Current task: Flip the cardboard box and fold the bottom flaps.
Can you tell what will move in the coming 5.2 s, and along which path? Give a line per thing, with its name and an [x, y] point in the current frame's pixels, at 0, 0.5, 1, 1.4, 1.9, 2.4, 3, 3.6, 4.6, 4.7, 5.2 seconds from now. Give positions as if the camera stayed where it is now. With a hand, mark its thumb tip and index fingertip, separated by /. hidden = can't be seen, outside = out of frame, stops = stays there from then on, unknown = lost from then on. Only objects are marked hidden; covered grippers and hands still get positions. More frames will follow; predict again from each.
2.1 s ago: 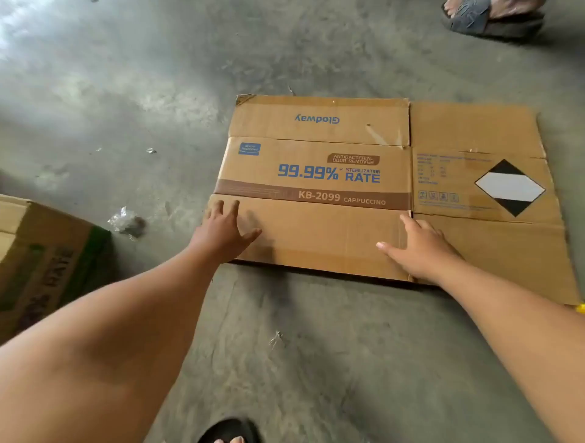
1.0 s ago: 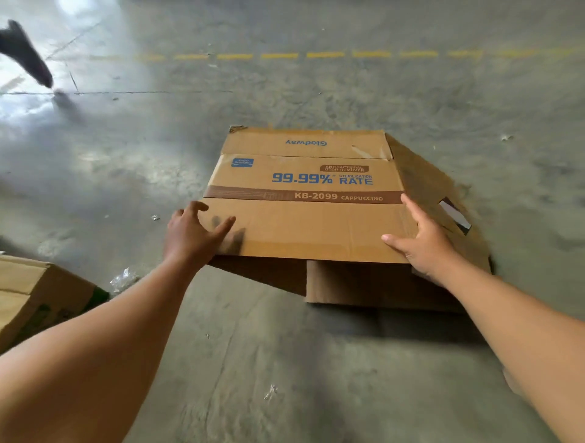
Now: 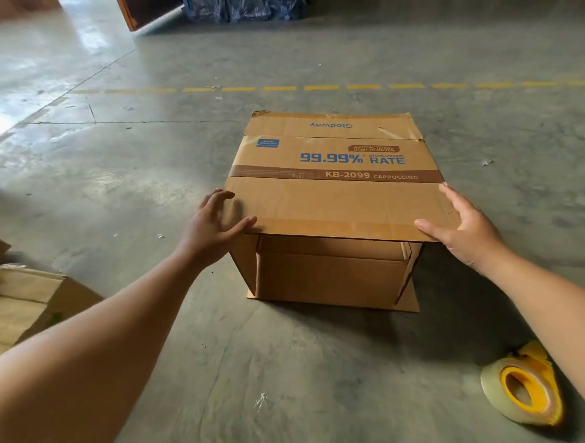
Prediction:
brown cardboard box with blue print: [334, 208] [330, 210] [333, 210] [335, 211] [339, 212] [330, 205] [343, 149] [355, 171] [346, 165] [340, 161] [328, 159]
left hand: [255, 219]/[234, 196] [244, 245]/[197, 204] [230, 254]/[206, 217] [232, 252]/[190, 220] [244, 263]/[245, 249] [240, 242]/[245, 230] [230, 126]/[225, 103] [244, 99]/[248, 88] [260, 119]/[248, 112] [254, 116]/[249, 116] [242, 132]/[249, 127]
right hand: [415, 220]/[441, 184] [401, 255]/[451, 231] [411, 262]/[439, 246] [407, 264]/[416, 249] [405, 267]/[418, 255] [421, 251]/[424, 242] [480, 113]/[473, 129] [454, 100]/[447, 93] [368, 117]/[364, 97] [307, 104]/[301, 91] [272, 125]/[264, 106]

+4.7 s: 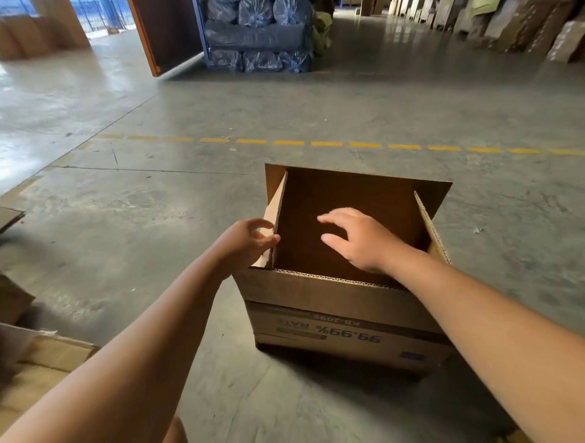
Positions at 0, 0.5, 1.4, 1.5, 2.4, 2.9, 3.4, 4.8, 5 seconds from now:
brown cardboard box with blue print: [349, 274] [340, 273] [348, 275] [351, 275] [353, 277] [354, 277] [382, 277] [370, 281] [375, 278]
left hand: [280, 234]/[274, 226] [268, 245]/[273, 235] [277, 246]/[278, 230] [282, 242]/[279, 226] [308, 277]/[301, 248] [320, 280]/[308, 261] [410, 325]/[389, 284] [398, 287]/[357, 256] [376, 277]/[352, 234]
right hand: [324, 233]/[318, 215] [294, 242]/[287, 220] [286, 306]/[290, 290] [285, 318]/[288, 300] [303, 345]/[324, 316] [342, 325]/[349, 314] [476, 281]/[461, 279] [433, 288]/[422, 275] [512, 267]/[479, 257]

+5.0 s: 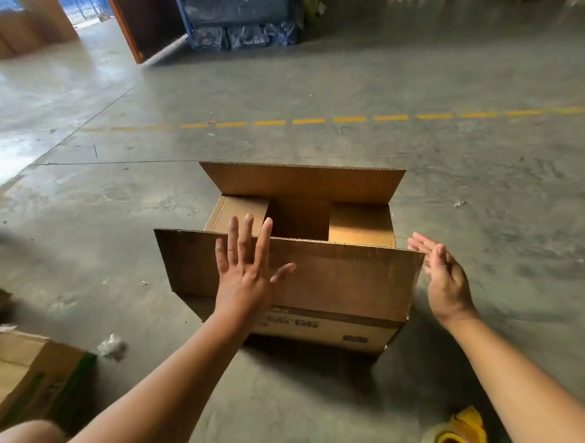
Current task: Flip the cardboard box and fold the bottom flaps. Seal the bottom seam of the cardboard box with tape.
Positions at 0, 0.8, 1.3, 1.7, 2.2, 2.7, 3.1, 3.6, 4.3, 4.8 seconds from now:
brown cardboard box with blue print: [297, 263] [289, 261] [281, 258] [283, 265] [286, 266] [290, 276] [284, 275] [295, 272] stops
yellow tape dispenser with clear tape roll: [457, 431] [457, 431] [457, 431] [457, 431] [457, 431] [457, 431] [457, 431] outside [456, 391] [429, 293]
left hand: [291, 262]/[265, 218] [260, 270]/[248, 236] [264, 267]/[251, 233] [269, 261]/[243, 212] [273, 256]/[264, 220] [302, 261]/[296, 229] [348, 275]/[343, 242] [350, 277]/[342, 243] [349, 276]/[343, 243] [338, 276]/[333, 242]
right hand: [436, 245]/[412, 234] [334, 279]/[353, 248] [308, 198]/[319, 177] [311, 228]/[322, 214] [310, 253]/[320, 230] [314, 257]/[325, 232] [379, 288]/[391, 260] outside [461, 396]/[477, 386] [429, 293]/[431, 271]

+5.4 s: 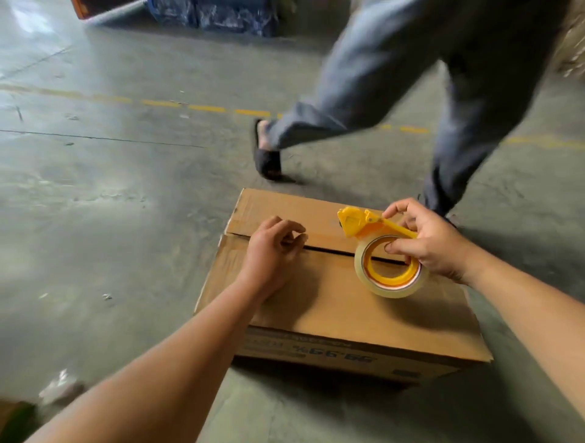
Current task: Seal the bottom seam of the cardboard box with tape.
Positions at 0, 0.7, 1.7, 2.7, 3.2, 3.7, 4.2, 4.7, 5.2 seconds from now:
yellow tape dispenser with clear tape roll: [386, 251] [338, 221] [361, 233] [398, 223] [345, 217] [328, 223] [320, 226] [315, 229] [315, 232]
left hand: [303, 240]/[303, 234] [291, 205]/[298, 232] [290, 227]/[294, 233] [282, 218]/[281, 222] [241, 217]/[241, 225] [233, 225]/[235, 225] [225, 225]/[225, 223] [217, 232]/[221, 232] [224, 229]/[210, 229]
right hand: [384, 253]/[383, 222] [350, 234]/[336, 199] [369, 250]/[341, 201] [397, 235]/[362, 197] [339, 233]/[318, 189] [321, 234]/[303, 194] [310, 237]/[294, 197] [304, 240]/[287, 200] [301, 242]/[286, 207]

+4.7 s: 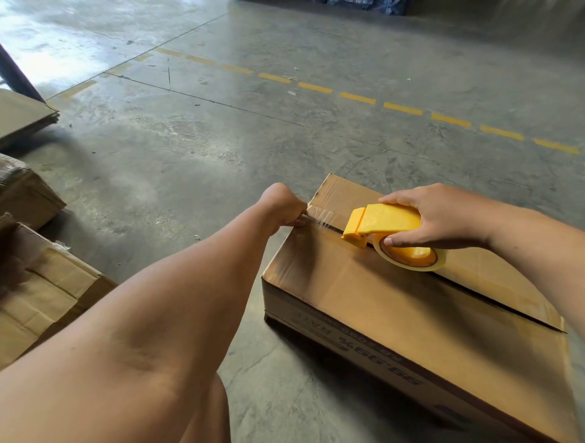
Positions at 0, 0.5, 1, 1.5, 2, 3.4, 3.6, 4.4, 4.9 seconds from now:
yellow tape dispenser with clear tape roll: [398, 235] [396, 238] [403, 236] [414, 230] [434, 243] [564, 294] [570, 302] [563, 298] outside
left hand: [297, 210]/[302, 212] [304, 209]/[292, 206] [315, 220]/[323, 216] [353, 248]/[341, 208] [367, 256]/[342, 208] [391, 271]/[380, 220] [392, 273]/[392, 226] [442, 297]/[436, 249] [446, 299]/[436, 247]
right hand: [382, 242]/[374, 197] [378, 243]/[370, 204] [411, 256]/[396, 198] [420, 240]/[412, 200] [444, 259]/[429, 215] [580, 319]/[553, 258] [584, 325]/[556, 265] [562, 313]/[537, 263] outside

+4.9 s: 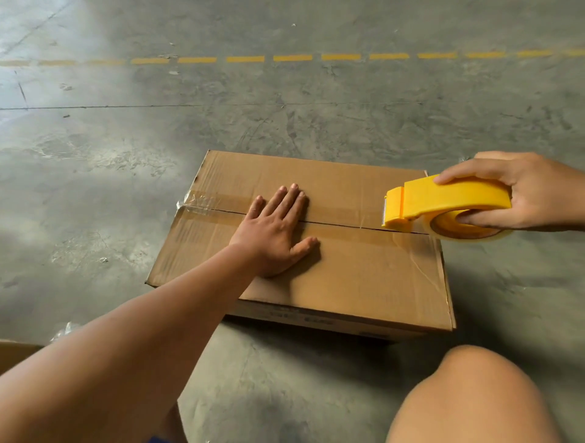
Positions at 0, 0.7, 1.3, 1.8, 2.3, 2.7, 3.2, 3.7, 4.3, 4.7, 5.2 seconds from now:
yellow tape dispenser with clear tape roll: [451, 206] [471, 216] [563, 234] [536, 238] [509, 235] [515, 237] [500, 253] [514, 235] [446, 193] [353, 193] [348, 191]
left hand: [315, 235]/[302, 189] [390, 246]/[384, 201] [392, 247]/[384, 202] [450, 263]/[445, 219] [450, 263]/[445, 218] [453, 265]/[446, 219] [453, 266]/[446, 217] [457, 267]/[450, 216] [392, 244]/[369, 192] [296, 225]/[270, 178] [224, 224]/[190, 176]
right hand: [463, 221]/[430, 177] [485, 234]/[451, 188] [573, 251]/[540, 200] [551, 254]/[515, 214] [518, 247]/[483, 216] [527, 253]/[492, 219] [504, 271]/[486, 238] [516, 244]/[509, 211] [454, 192]/[466, 159] [352, 190]/[373, 162] [347, 185]/[367, 161]

